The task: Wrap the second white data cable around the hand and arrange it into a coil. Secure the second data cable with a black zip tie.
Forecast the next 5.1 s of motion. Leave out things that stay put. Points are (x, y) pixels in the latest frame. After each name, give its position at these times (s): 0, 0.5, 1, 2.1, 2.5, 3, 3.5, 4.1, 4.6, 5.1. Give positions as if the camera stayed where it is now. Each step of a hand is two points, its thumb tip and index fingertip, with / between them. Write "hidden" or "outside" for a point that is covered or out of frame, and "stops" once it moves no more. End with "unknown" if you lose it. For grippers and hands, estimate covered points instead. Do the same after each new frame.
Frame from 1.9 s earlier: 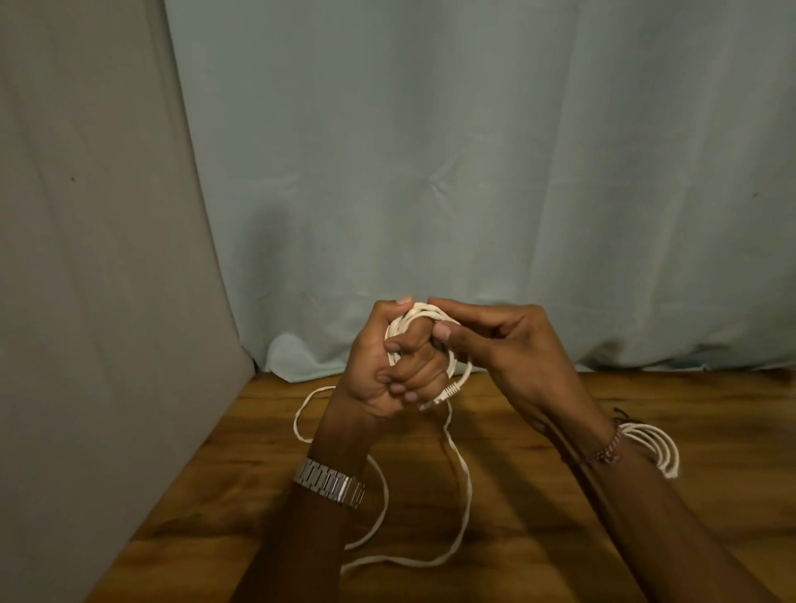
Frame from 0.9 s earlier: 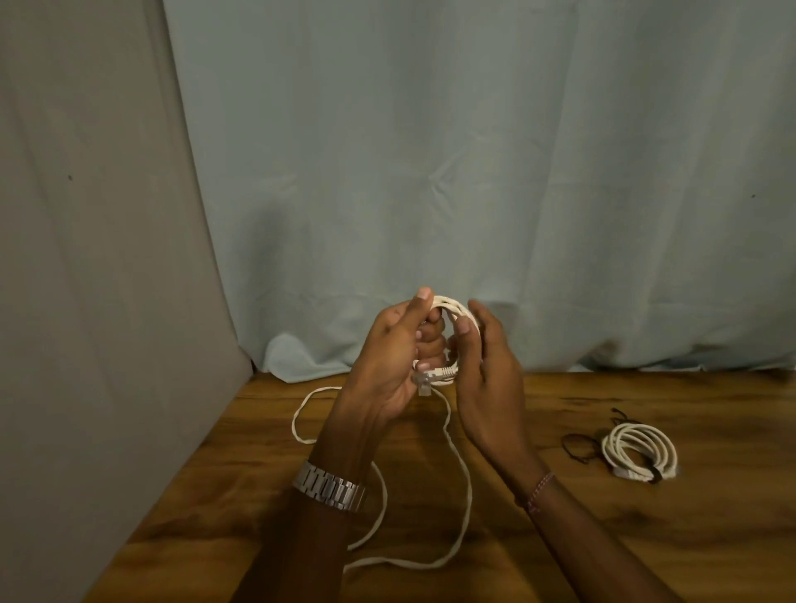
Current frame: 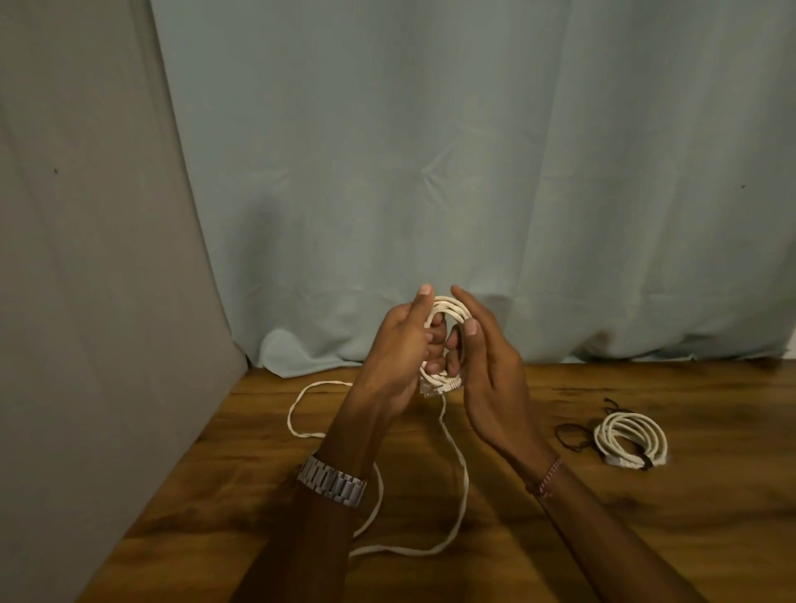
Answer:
white coiled data cable: (444, 343) (446, 363) (466, 350) (509, 365) (478, 354) (452, 328) (428, 323) (425, 322) (427, 310) (435, 307)
black zip tie: (573, 436) (573, 436) hidden (548, 403) (540, 306) (465, 267) (463, 278) (459, 292) (453, 357) (457, 354)
left hand: (428, 285)/(444, 328) (439, 323)/(453, 352) (450, 301)/(457, 331) (482, 319)/(492, 349) (453, 309)/(469, 339) (431, 278)/(450, 316) (423, 290)/(436, 313) (410, 288)/(421, 311) (389, 280)/(418, 304) (411, 283)/(427, 314)
right hand: (472, 322)/(456, 290) (464, 339)/(448, 306) (484, 320)/(463, 296) (549, 413)/(545, 419) (553, 301)/(535, 306) (489, 265)/(475, 276) (481, 271)/(489, 258) (453, 304)/(453, 302) (435, 318)/(434, 331) (432, 311)/(417, 330)

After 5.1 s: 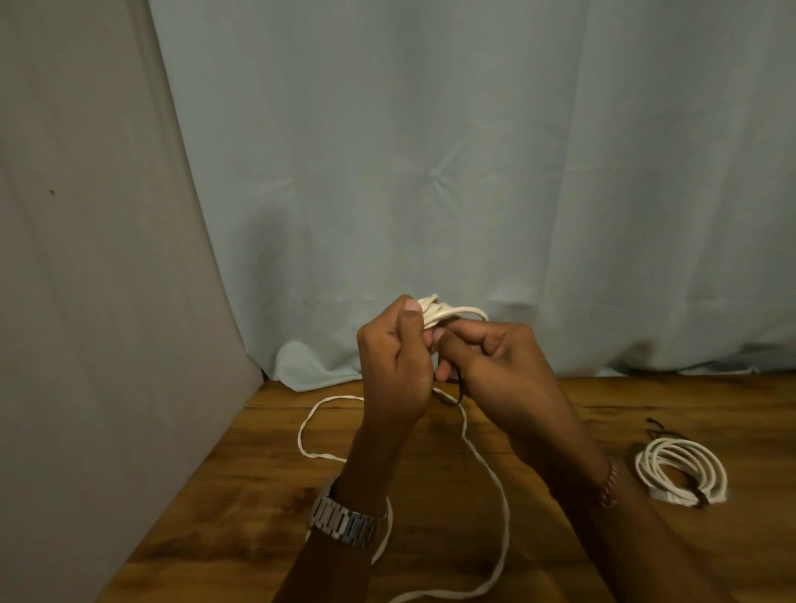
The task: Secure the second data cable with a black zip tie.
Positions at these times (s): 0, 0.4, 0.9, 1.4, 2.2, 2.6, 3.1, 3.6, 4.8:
white coiled data cable: (438, 323) (437, 324) (438, 328) (432, 325) (421, 329) (418, 350) (415, 354) (423, 360) (441, 354)
black zip tie: (459, 380) (450, 376) (440, 371) (438, 378) (439, 366) (436, 356) (439, 357) (438, 348) (446, 364)
left hand: (410, 298)/(429, 332) (406, 303)/(426, 335) (406, 307)/(427, 343) (396, 294)/(421, 319) (392, 294)/(403, 311) (394, 285)/(419, 289) (398, 300)/(415, 312) (398, 307)/(421, 309) (426, 287)/(450, 307)
right hand: (435, 328)/(417, 351) (444, 328)/(425, 352) (432, 334)/(428, 365) (430, 325)/(416, 368) (424, 331)/(414, 336) (443, 341)/(415, 339) (433, 346)/(411, 332) (444, 333)/(446, 307) (457, 304)/(458, 297)

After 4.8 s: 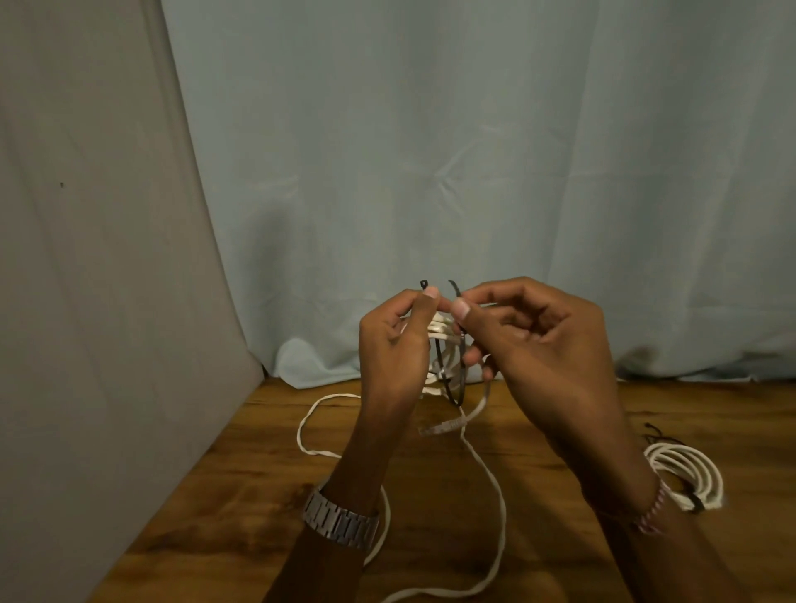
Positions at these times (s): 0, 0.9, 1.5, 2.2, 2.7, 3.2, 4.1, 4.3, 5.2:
white coiled data cable: (443, 354) (463, 371) (467, 373) (461, 391) (468, 382) (463, 366) (466, 353) (467, 343) (479, 339)
black zip tie: (448, 364) (475, 357) (478, 359) (484, 330) (496, 316) (513, 300) (512, 308) (522, 297) (518, 296)
left hand: (430, 288)/(453, 308) (460, 298)/(483, 310) (474, 305)/(494, 314) (482, 323)/(510, 342) (466, 309)/(490, 340) (452, 315)/(470, 318) (463, 307)/(475, 313) (460, 298)/(465, 298) (469, 295)/(470, 301)
right hand: (461, 305)/(462, 298) (476, 302)/(472, 305) (481, 295)/(498, 285) (521, 268)/(519, 286) (515, 274)/(501, 293) (569, 248)/(551, 273) (498, 280)/(483, 303) (510, 272)/(489, 299) (532, 274)/(512, 297)

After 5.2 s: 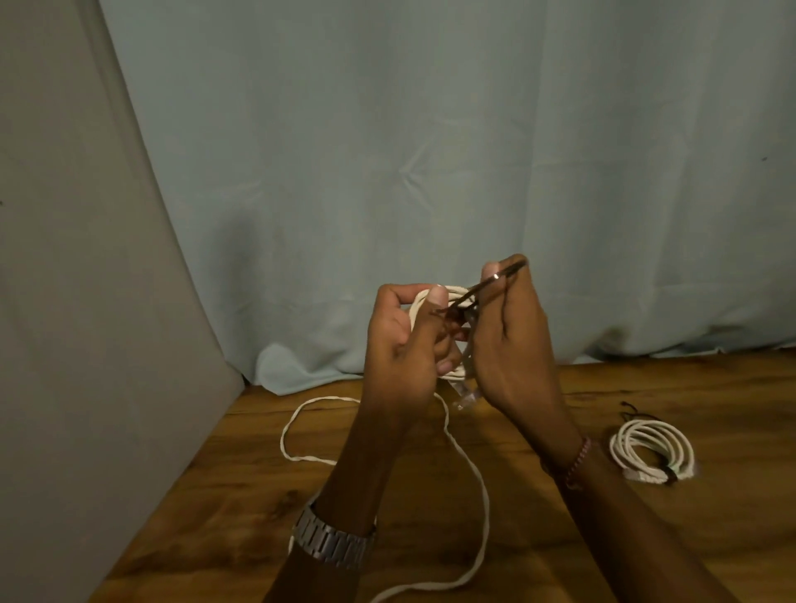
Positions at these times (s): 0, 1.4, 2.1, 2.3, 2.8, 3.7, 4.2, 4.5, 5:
white coiled data cable: (446, 333) (441, 375) (453, 380) (461, 381) (448, 365) (475, 377) (462, 367) (442, 356) (418, 330)
black zip tie: (481, 287) (460, 334) (472, 320) (473, 320) (471, 320) (480, 311) (495, 299) (468, 317) (431, 323)
left hand: (434, 290)/(436, 295) (434, 332)/(448, 327) (442, 330)/(454, 333) (452, 336)/(462, 345) (448, 323)/(454, 338) (475, 328)/(480, 344) (469, 325)/(471, 337) (441, 314)/(443, 323) (396, 282)/(414, 297)
right hand: (493, 265)/(476, 289) (443, 307)/(415, 315) (469, 288)/(455, 283) (485, 281)/(470, 274) (482, 280)/(461, 275) (484, 276)/(470, 288) (502, 256)/(483, 271) (468, 277)/(450, 275) (421, 324)/(416, 310)

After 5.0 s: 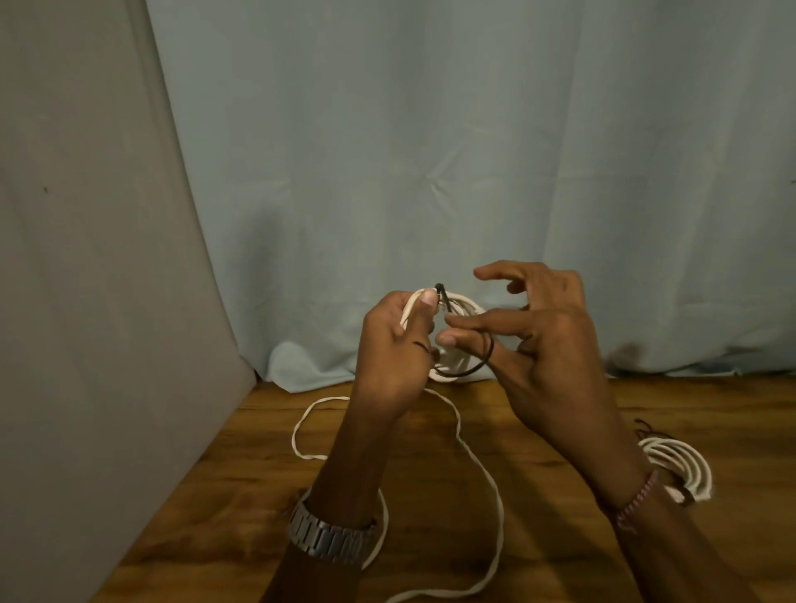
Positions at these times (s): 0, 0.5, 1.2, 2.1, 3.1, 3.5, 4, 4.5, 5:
white coiled data cable: (444, 336) (437, 334) (459, 349) (474, 354) (470, 354) (459, 346) (452, 341) (462, 349) (485, 361)
black zip tie: (459, 329) (447, 333) (470, 353) (477, 350) (496, 316) (468, 318) (460, 336) (453, 326) (487, 328)
left hand: (425, 287)/(441, 302) (438, 298)/(437, 301) (466, 316)/(465, 318) (486, 320)/(484, 319) (475, 316)/(478, 324) (457, 308)/(453, 315) (448, 310)/(459, 314) (453, 311)/(459, 326) (477, 346)/(481, 335)
right hand: (452, 330)/(446, 316) (434, 346)/(433, 332) (463, 342)/(474, 291) (475, 326)/(475, 304) (505, 290)/(508, 281) (473, 314)/(468, 309) (469, 342)/(440, 335) (478, 318)/(482, 289) (483, 333)/(480, 309)

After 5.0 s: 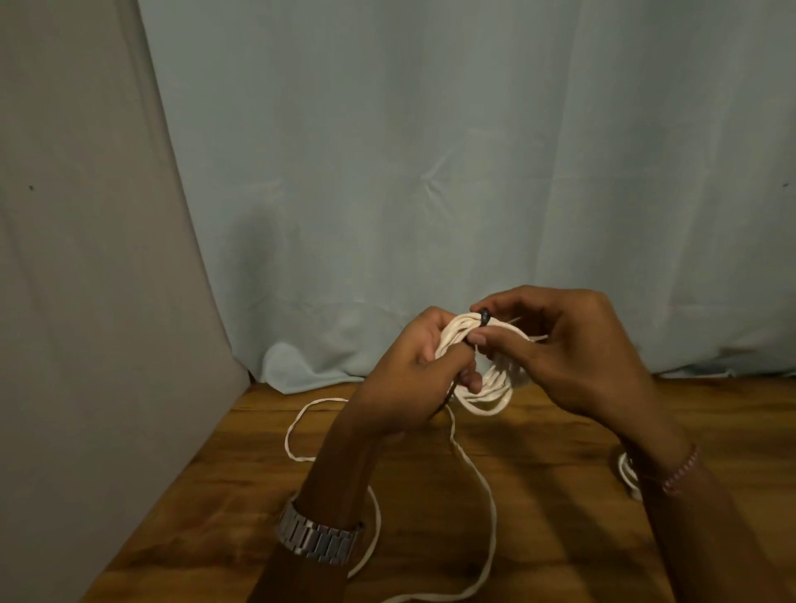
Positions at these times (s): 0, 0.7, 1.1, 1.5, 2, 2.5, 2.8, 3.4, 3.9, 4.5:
white coiled data cable: (476, 363) (466, 354) (468, 355) (477, 357) (480, 368) (485, 382) (470, 369) (444, 354) (432, 350) (456, 359)
black zip tie: (479, 329) (477, 313) (469, 308) (485, 319) (492, 319) (504, 337) (480, 327) (451, 315) (444, 319) (468, 322)
left hand: (469, 348)/(473, 337) (464, 321)/(449, 322) (465, 339)/(464, 304) (458, 334)/(473, 303) (464, 332)/(481, 332) (486, 340)/(501, 340) (463, 327)/(474, 320) (433, 315)/(447, 314) (438, 315)/(442, 313) (460, 326)/(464, 324)
right hand: (474, 335)/(472, 311) (467, 333)/(470, 304) (466, 334)/(470, 304) (485, 325)/(475, 294) (513, 288)/(503, 289) (517, 288)/(518, 298) (495, 295)/(492, 304) (462, 334)/(457, 333) (457, 356)/(446, 342) (457, 339)/(489, 308)

